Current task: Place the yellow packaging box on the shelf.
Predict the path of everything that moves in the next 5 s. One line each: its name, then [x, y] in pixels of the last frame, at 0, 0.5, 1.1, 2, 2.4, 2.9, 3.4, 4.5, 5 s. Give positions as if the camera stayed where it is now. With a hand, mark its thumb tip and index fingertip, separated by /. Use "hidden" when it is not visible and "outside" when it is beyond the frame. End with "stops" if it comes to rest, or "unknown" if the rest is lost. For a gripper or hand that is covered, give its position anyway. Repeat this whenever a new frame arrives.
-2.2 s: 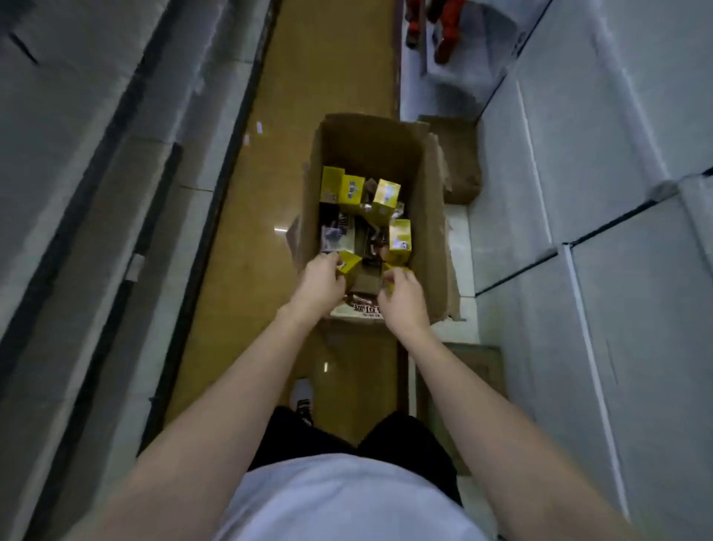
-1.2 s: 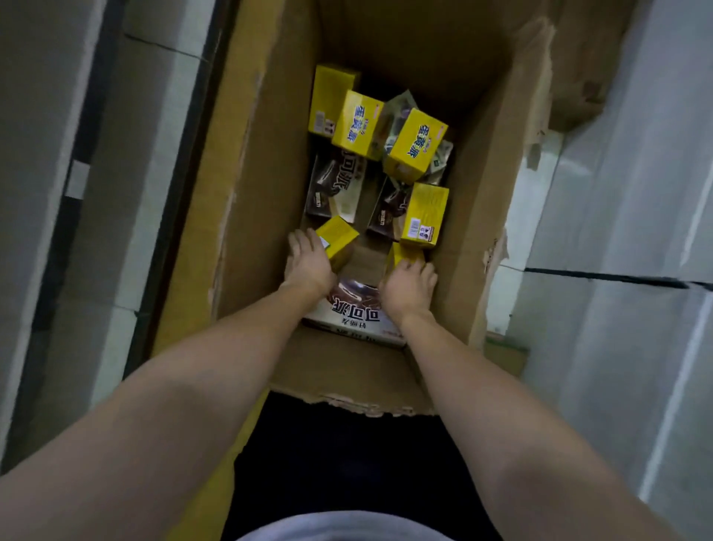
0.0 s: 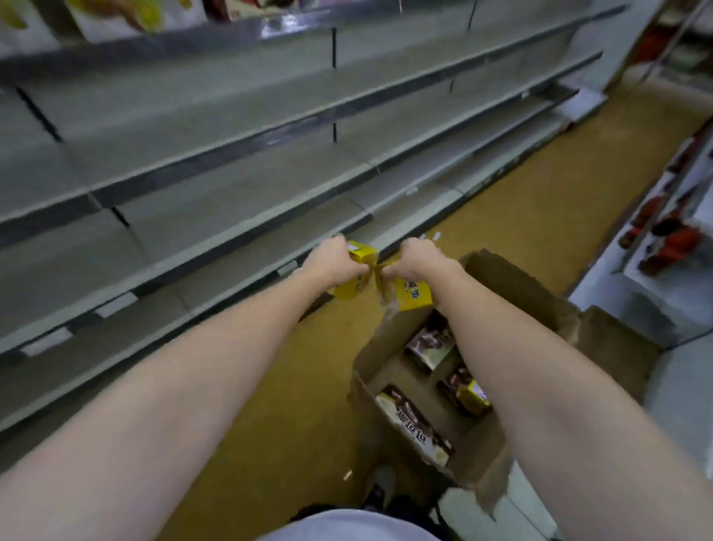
small yellow custard pie box: [356, 268] [31, 312] outside hidden hidden hidden hidden hidden hidden
small yellow custard pie box: [405, 290] [117, 310] outside hidden hidden hidden hidden hidden hidden
left hand: [369, 269]/[343, 254] [44, 301]/outside outside unknown
right hand: [379, 272]/[405, 268] [71, 314]/[133, 247] outside unknown

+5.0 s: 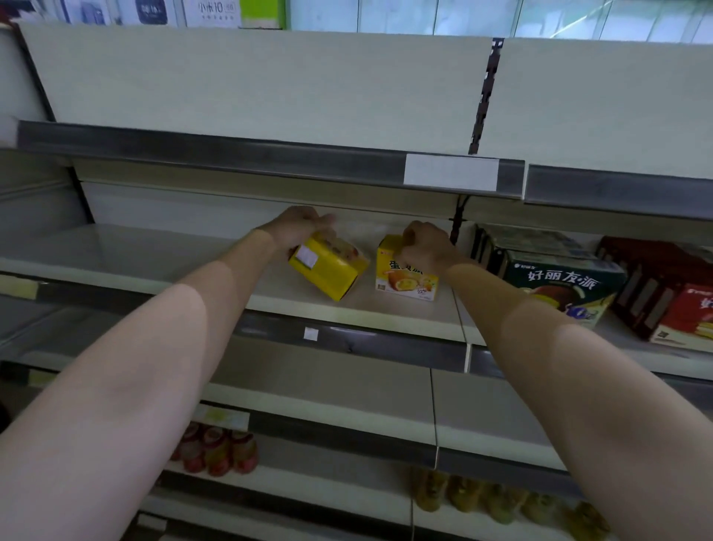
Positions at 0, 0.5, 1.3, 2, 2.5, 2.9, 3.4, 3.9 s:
small yellow custard pie box: [329, 263] [341, 247] [322, 258] [350, 231] [356, 250] [380, 246] [378, 247] [364, 256]
small yellow custard pie box: [407, 270] [407, 269] [402, 267] [404, 266] [418, 258] [425, 252] [425, 252] [417, 250]
left hand: [344, 220]/[325, 232] [341, 238]/[341, 214] [328, 264]/[333, 229] [343, 241]/[325, 221] [346, 262]/[339, 226] [370, 253]/[371, 220] [369, 263]/[374, 228] [352, 262]/[360, 237]
right hand: [400, 262]/[404, 245] [405, 262]/[408, 245] [401, 264]/[406, 243] [405, 257]/[408, 241] [414, 268]/[418, 236] [417, 261]/[438, 232] [418, 259]/[435, 230] [444, 252]/[451, 223]

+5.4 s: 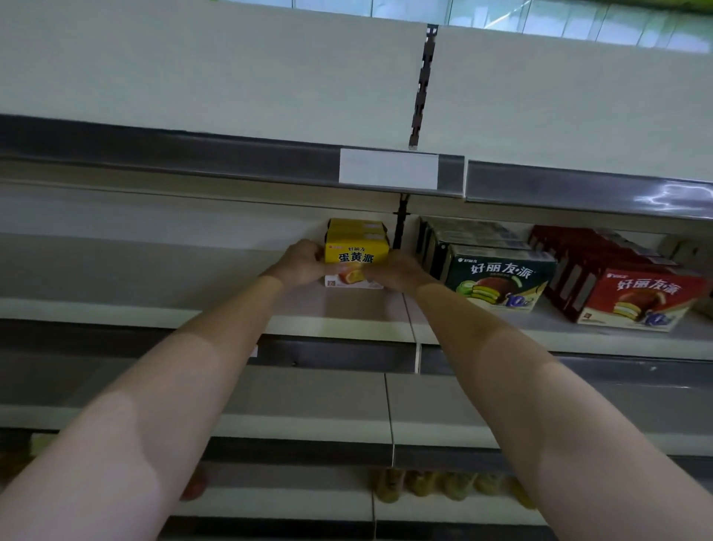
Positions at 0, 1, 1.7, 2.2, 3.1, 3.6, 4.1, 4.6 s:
left hand: [350, 267]/[338, 267] [550, 365]/[553, 374] outside outside unknown
right hand: [362, 276]/[368, 276] [629, 409]/[622, 411] outside unknown

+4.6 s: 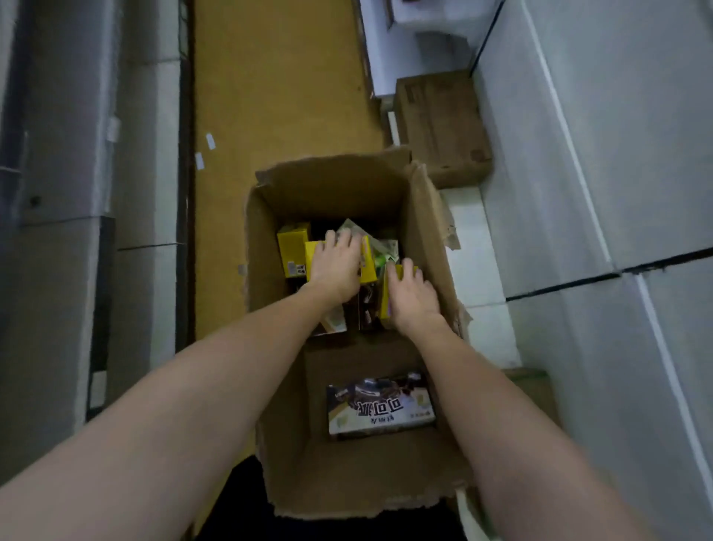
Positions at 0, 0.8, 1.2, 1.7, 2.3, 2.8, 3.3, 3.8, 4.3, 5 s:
small yellow custard pie box: [359, 259] outside hidden hidden hidden hidden hidden hidden hidden hidden
small yellow custard pie box: [392, 290] [39, 522] outside hidden hidden hidden hidden hidden hidden hidden
left hand: [356, 282]/[355, 234] outside unknown
right hand: [394, 312]/[394, 262] outside unknown

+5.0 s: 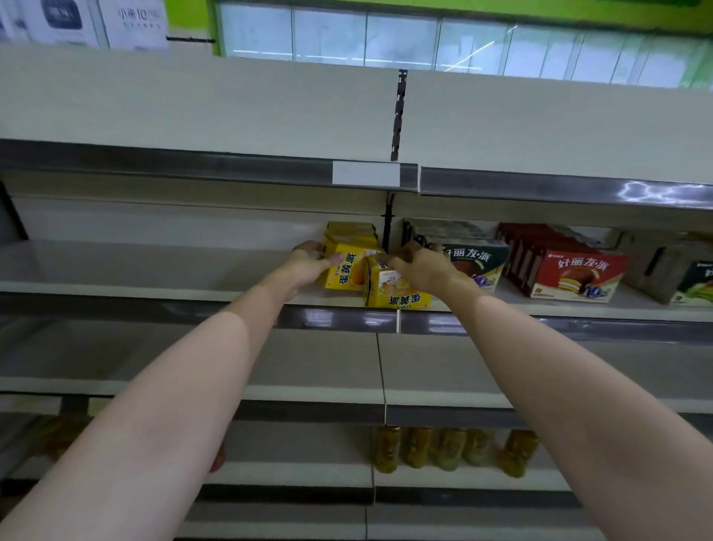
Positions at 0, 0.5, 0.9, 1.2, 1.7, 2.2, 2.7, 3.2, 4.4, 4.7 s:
small yellow custard pie box: [349, 268] [339, 264] [348, 277] [349, 278] [344, 273] [296, 270] [296, 274] stops
small yellow custard pie box: [398, 284] [400, 288] [403, 292] [403, 290] [402, 289] [356, 269] [344, 272] [345, 277] [341, 265] [340, 268]
left hand: [344, 255]/[326, 250] [350, 238]/[324, 229] [357, 236]/[326, 235] [354, 266]/[355, 237] [339, 270]/[329, 245] [306, 257]/[295, 237] [317, 266]/[305, 244] [313, 268]/[301, 244] [308, 268]/[293, 246] [307, 269]/[292, 239]
right hand: [380, 252]/[392, 252] [381, 258]/[399, 252] [388, 259]/[407, 256] [386, 259]/[403, 257] [380, 288]/[374, 257] [345, 256]/[351, 232] [354, 250]/[373, 241] [359, 258]/[367, 237] [370, 275]/[367, 243] [363, 278]/[371, 235]

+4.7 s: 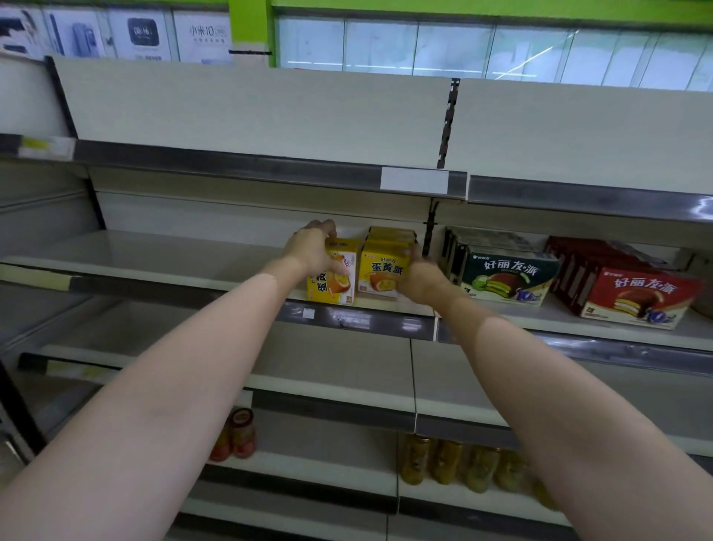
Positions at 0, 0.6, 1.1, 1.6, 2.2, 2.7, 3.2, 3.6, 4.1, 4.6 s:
small yellow custard pie box: [333, 273] [333, 274] [380, 282] [392, 284] [395, 287] [409, 290] hidden hidden hidden hidden
left hand: [348, 270]/[335, 241] [353, 281]/[349, 234] [377, 298]/[376, 252] [381, 294]/[378, 253] [383, 264]/[396, 253] [534, 324]/[537, 331] outside outside unknown
right hand: [402, 284]/[413, 242] [355, 276]/[354, 239] [403, 297]/[410, 283] [407, 299]/[413, 272] [428, 288]/[433, 267] [571, 345]/[563, 338] outside unknown

